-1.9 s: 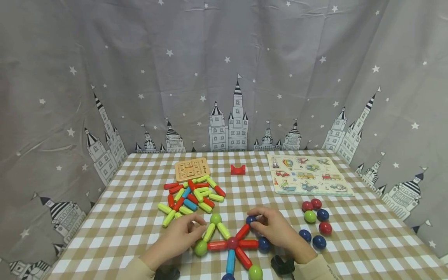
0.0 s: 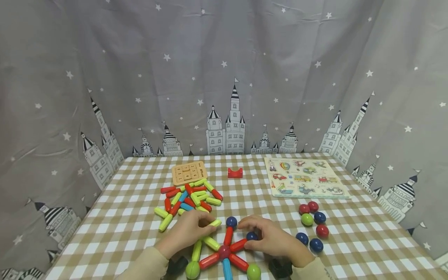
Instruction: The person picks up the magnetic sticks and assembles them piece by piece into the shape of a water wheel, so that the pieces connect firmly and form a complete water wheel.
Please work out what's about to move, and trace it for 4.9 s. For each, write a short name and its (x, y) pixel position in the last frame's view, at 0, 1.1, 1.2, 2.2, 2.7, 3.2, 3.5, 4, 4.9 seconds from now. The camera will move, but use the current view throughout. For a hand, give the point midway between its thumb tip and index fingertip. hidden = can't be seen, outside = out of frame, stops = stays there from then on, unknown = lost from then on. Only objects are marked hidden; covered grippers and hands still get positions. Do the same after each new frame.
lime green magnetic stick: (197, 251) (200, 278) (200, 278) hidden hidden hidden hidden hidden hidden
lime green magnetic stick: (214, 225) (197, 247) (196, 253) (196, 254) (196, 257) (200, 275) stops
lime green magnetic stick: (184, 215) (184, 215) (186, 214) (212, 224) (214, 231) (198, 243) (196, 249) (196, 249) (196, 252)
lime green magnetic stick: (202, 210) (202, 210) (202, 210) (202, 210) (202, 210) (202, 210) (203, 214) (198, 218) (213, 225)
left hand: (209, 226) (193, 230) (187, 222) (205, 229) (205, 232) (196, 228) (194, 214) (190, 218) (207, 229)

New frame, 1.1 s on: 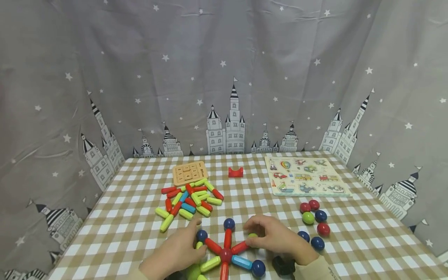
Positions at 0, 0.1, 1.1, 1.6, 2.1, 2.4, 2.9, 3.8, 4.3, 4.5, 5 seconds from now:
lime green magnetic stick: (202, 278) (202, 277) hidden hidden hidden hidden hidden hidden hidden hidden (253, 255)
lime green magnetic stick: (199, 247) (198, 253) (198, 254) (197, 257) (202, 275) (202, 275) (202, 275) (201, 276) (217, 276) (223, 276) (238, 276)
lime green magnetic stick: (186, 214) (186, 214) (213, 224) (215, 230) (199, 243) (198, 248) (197, 249) (197, 252) (198, 254) (198, 254) (204, 270)
lime green magnetic stick: (203, 211) (203, 211) (203, 211) (203, 211) (203, 211) (203, 214) (199, 218) (214, 225) (216, 228) (216, 229) (202, 237)
left hand: (194, 230) (189, 223) (206, 229) (206, 232) (197, 228) (195, 214) (191, 219) (208, 229) (210, 231) (209, 231) (197, 227)

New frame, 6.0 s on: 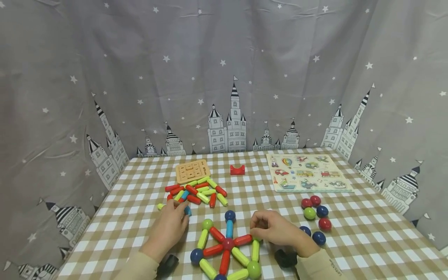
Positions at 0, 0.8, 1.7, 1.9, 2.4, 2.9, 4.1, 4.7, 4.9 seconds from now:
lime green magnetic stick: (255, 250) (255, 251) (256, 251) (256, 252) (244, 227) stops
lime green magnetic stick: (238, 275) (240, 272) hidden hidden (251, 254) stops
lime green magnetic stick: (208, 269) (207, 267) (207, 268) (206, 268) (235, 273) hidden hidden hidden hidden
lime green magnetic stick: (203, 239) (202, 240) (202, 244) (202, 244) (202, 266) stops
light blue magnetic stick: (188, 211) (215, 209) (224, 220) (224, 221) (205, 233) (205, 237) stops
red magnetic stick: (194, 200) (194, 200) (194, 200) (194, 200) (194, 200) (196, 201) (220, 217) stops
left hand: (182, 209) (206, 209) (215, 222) (214, 222) (199, 224) (188, 204) (215, 219) stops

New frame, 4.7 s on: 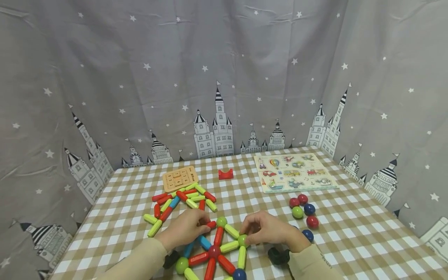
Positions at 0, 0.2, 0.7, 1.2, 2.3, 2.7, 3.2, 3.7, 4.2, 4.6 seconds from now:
lime green magnetic stick: hidden hidden hidden outside outside outside outside (218, 274) stops
lime green magnetic stick: (191, 275) (191, 275) (191, 275) (192, 277) (192, 278) outside (193, 278) (191, 265) stops
light blue magnetic stick: (188, 250) (188, 250) (188, 251) (188, 248) (188, 248) (189, 246) (190, 244) (189, 235) stops
lime green magnetic stick: (155, 228) (155, 228) (155, 228) hidden (166, 219) (214, 241) (213, 243) (212, 234) stops
dark blue magnetic ball: (294, 229) (294, 229) (294, 229) (294, 229) (294, 229) (294, 229) (294, 229) (274, 223) (256, 217) (242, 212)
left hand: (203, 227) (202, 228) (203, 228) (171, 225) (166, 221) (208, 243) (181, 261) (178, 246) stops
right hand: (235, 237) (235, 237) (234, 237) (233, 238) (233, 238) (233, 238) (233, 238) (262, 213) (278, 225) (233, 215)

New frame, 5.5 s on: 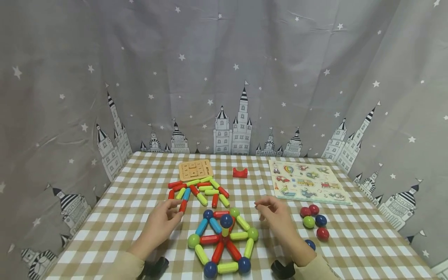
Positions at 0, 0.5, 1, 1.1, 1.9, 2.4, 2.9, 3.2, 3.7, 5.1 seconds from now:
lime green magnetic stick: (243, 223) (243, 223) (243, 223) (243, 223) (243, 223) (243, 223) (243, 223) (243, 223) (243, 223) (255, 245)
lime green magnetic stick: (249, 248) (249, 248) (249, 248) (249, 248) (249, 248) (249, 248) (249, 248) (249, 248) (249, 248) (239, 269)
lime green magnetic stick: (227, 268) (227, 268) (227, 268) (227, 268) (227, 268) (227, 268) (227, 268) (227, 268) (227, 268) (211, 262)
lime green magnetic stick: (202, 255) (202, 255) (202, 255) (202, 255) (202, 255) (202, 255) (202, 255) (202, 255) (202, 255) (205, 232)
light blue magnetic stick: (202, 227) (202, 227) (202, 227) (202, 227) (202, 227) (202, 227) (202, 227) (202, 227) hidden (223, 216)
red magnetic stick: (221, 214) (221, 214) (221, 214) (221, 214) (221, 214) (221, 214) (221, 214) (221, 214) (221, 214) (244, 222)
red magnetic stick: (183, 207) (183, 207) (182, 213) (181, 213) (192, 220) (192, 229) (192, 229) (192, 229) (192, 229) (209, 212)
light blue magnetic stick: (187, 194) (187, 194) (191, 201) (192, 202) (194, 205) (194, 205) (190, 211) (192, 204) (209, 221) (219, 213)
left hand: (176, 208) (179, 213) (174, 214) (174, 213) (186, 218) (185, 213) (182, 216) (184, 206) (201, 220) (198, 252)
right hand: (247, 204) (247, 208) (245, 211) (244, 210) (243, 210) (242, 209) (242, 209) (242, 209) (241, 209) (245, 221)

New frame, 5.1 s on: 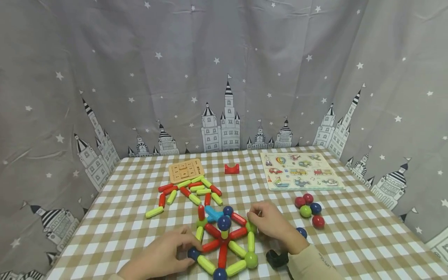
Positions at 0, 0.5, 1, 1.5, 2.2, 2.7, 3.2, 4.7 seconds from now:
lime green magnetic stick: (251, 242) (240, 267) (242, 267) (241, 268) (242, 267) (238, 271) stops
lime green magnetic stick: (237, 268) (211, 275) (212, 275) (211, 275) (211, 274) (204, 272) stops
lime green magnetic stick: (206, 264) (193, 250) (194, 251) (194, 251) (194, 251) (194, 245) stops
lime green magnetic stick: (199, 234) (205, 223) (205, 224) (206, 224) stops
light blue magnetic stick: (217, 215) (230, 220) (230, 220) (231, 220) (232, 221) stops
red magnetic stick: (239, 219) (247, 238) (247, 238) (246, 233) (247, 238) (249, 244) stops
red magnetic stick: (202, 212) (216, 205) (216, 206) (215, 208) (216, 208) hidden hidden hidden
light blue magnetic stick: (212, 213) (219, 211) (219, 212) stops
dark blue magnetic ball: (301, 233) (289, 224) (277, 215) (217, 198) (219, 198) (225, 199) stops
lime green magnetic stick: (195, 199) (195, 199) (195, 199) (195, 199) (195, 199) (195, 199) (190, 206) (195, 219)
left hand: (192, 255) (188, 235) (189, 234) (189, 236) (189, 231) (185, 202) (185, 210) (149, 205)

